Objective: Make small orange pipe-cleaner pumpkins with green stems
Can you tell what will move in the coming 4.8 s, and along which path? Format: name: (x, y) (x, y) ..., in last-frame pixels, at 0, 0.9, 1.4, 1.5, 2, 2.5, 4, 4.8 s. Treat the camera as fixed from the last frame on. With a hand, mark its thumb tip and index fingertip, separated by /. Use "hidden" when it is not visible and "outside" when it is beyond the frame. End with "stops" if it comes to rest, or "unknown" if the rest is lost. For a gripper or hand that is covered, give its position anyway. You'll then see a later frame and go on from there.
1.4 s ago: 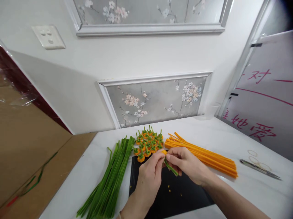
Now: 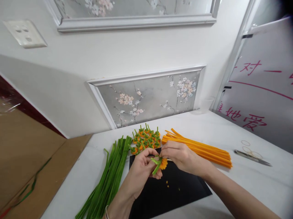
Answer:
orange pipe-cleaner pumpkin with green stem: (161, 163) (158, 155) (159, 155) (159, 155) (158, 152) (156, 153) (161, 154) (159, 162)
left hand: (162, 156)/(159, 157) (159, 153)/(155, 152) (158, 153)/(160, 151) (159, 154)/(161, 152) (155, 154)/(157, 154) (156, 151)/(155, 152) (157, 160)/(165, 150) (158, 159)/(164, 154)
right hand: (167, 154)/(158, 159) (166, 161)/(163, 163) (167, 158)/(164, 163) (167, 157)/(165, 165) (159, 152)/(161, 157) (160, 152)/(159, 156) (160, 154)/(165, 164) (161, 162)/(159, 160)

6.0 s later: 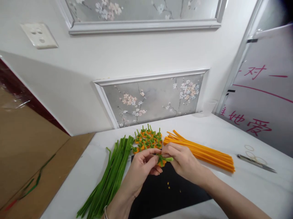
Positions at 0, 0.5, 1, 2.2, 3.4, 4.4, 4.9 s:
orange pipe-cleaner pumpkin with green stem: (162, 160) (162, 157) (160, 154) (162, 154) (163, 156) (163, 154) (166, 163)
left hand: (162, 156)/(164, 153) (160, 157)/(160, 152) (159, 155)/(161, 150) (161, 158)/(163, 160) (162, 157)/(164, 158) (160, 155)/(162, 156) (165, 159)/(168, 161)
right hand: (169, 154)/(163, 158) (166, 154)/(165, 159) (164, 159)/(163, 162) (165, 151)/(168, 159) (163, 153)/(167, 158) (171, 154)/(164, 154) (171, 158)/(169, 162)

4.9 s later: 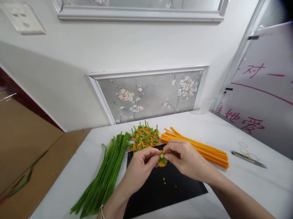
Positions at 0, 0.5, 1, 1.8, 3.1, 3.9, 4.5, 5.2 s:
orange pipe-cleaner pumpkin with green stem: (162, 160) (161, 160) (160, 164) (157, 149) (162, 159) (162, 157) (165, 160) (162, 156)
left hand: (161, 156)/(164, 158) (161, 156)/(160, 158) (162, 157)/(160, 160) (153, 155)/(158, 154) (158, 153)/(158, 153) (158, 155)/(157, 156) (159, 157)/(161, 160) (159, 154)/(158, 155)
right hand: (167, 155)/(165, 159) (167, 154)/(163, 158) (166, 154)/(162, 162) (164, 150)/(162, 152) (170, 151)/(160, 153) (167, 152)/(163, 152) (168, 151)/(166, 160) (169, 148)/(162, 148)

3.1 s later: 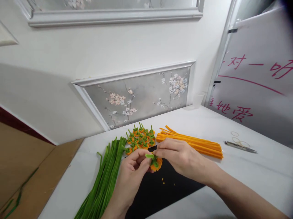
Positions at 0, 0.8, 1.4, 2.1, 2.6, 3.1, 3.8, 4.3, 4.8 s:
left hand: (151, 157)/(152, 157) (151, 160)/(151, 160) (152, 161)/(154, 164) (153, 157)/(152, 159) (154, 161)/(154, 155) (153, 160)/(155, 153) (157, 163)/(163, 162) (152, 157)/(159, 154) (158, 164)/(159, 150)
right hand: (163, 153)/(153, 157) (159, 155)/(155, 155) (161, 154)/(158, 163) (162, 150)/(154, 152) (162, 154)/(160, 158) (162, 155)/(160, 157) (167, 157)/(159, 163) (164, 154)/(159, 159) (164, 155)/(162, 157)

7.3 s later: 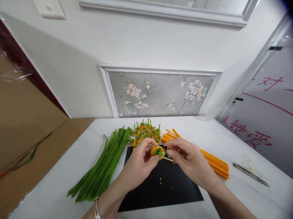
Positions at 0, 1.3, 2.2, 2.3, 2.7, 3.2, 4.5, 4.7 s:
orange pipe-cleaner pumpkin with green stem: (157, 152) (163, 159) (160, 151) (160, 150) (161, 151) (160, 150) (162, 139) (158, 142)
left hand: (162, 155)/(161, 149) (162, 161)/(171, 152) (158, 150)/(161, 143) (158, 151)/(159, 146) (162, 156)/(163, 148) (164, 156)/(164, 146) (158, 149)/(161, 146) (162, 152)/(164, 158)
right hand: (169, 151)/(164, 149) (172, 156)/(168, 159) (172, 147)/(168, 143) (169, 152)/(167, 150) (168, 152)/(166, 155) (167, 153)/(164, 152) (167, 146)/(166, 152) (165, 149)/(163, 156)

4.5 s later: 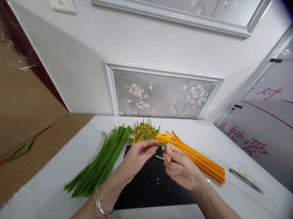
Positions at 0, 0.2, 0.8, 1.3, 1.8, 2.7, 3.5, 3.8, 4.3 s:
orange pipe-cleaner pumpkin with green stem: (163, 139) (159, 141) (158, 144) (158, 141) (162, 143) (161, 145) (165, 137) (160, 141) (155, 143)
left hand: (159, 148)/(162, 146) (162, 152)/(165, 157) (160, 149)/(159, 154) (160, 148)/(162, 150) (164, 152)/(160, 151) (164, 149)/(165, 142) (163, 150)/(164, 143) (163, 149)/(164, 162) (158, 149)/(158, 154)
right hand: (168, 146)/(166, 152) (166, 149)/(163, 155) (155, 156)/(158, 169) (157, 155)/(158, 167) (169, 150)/(164, 149) (171, 148)/(169, 145) (166, 146)/(164, 156) (162, 149)/(160, 159) (155, 156)/(154, 167)

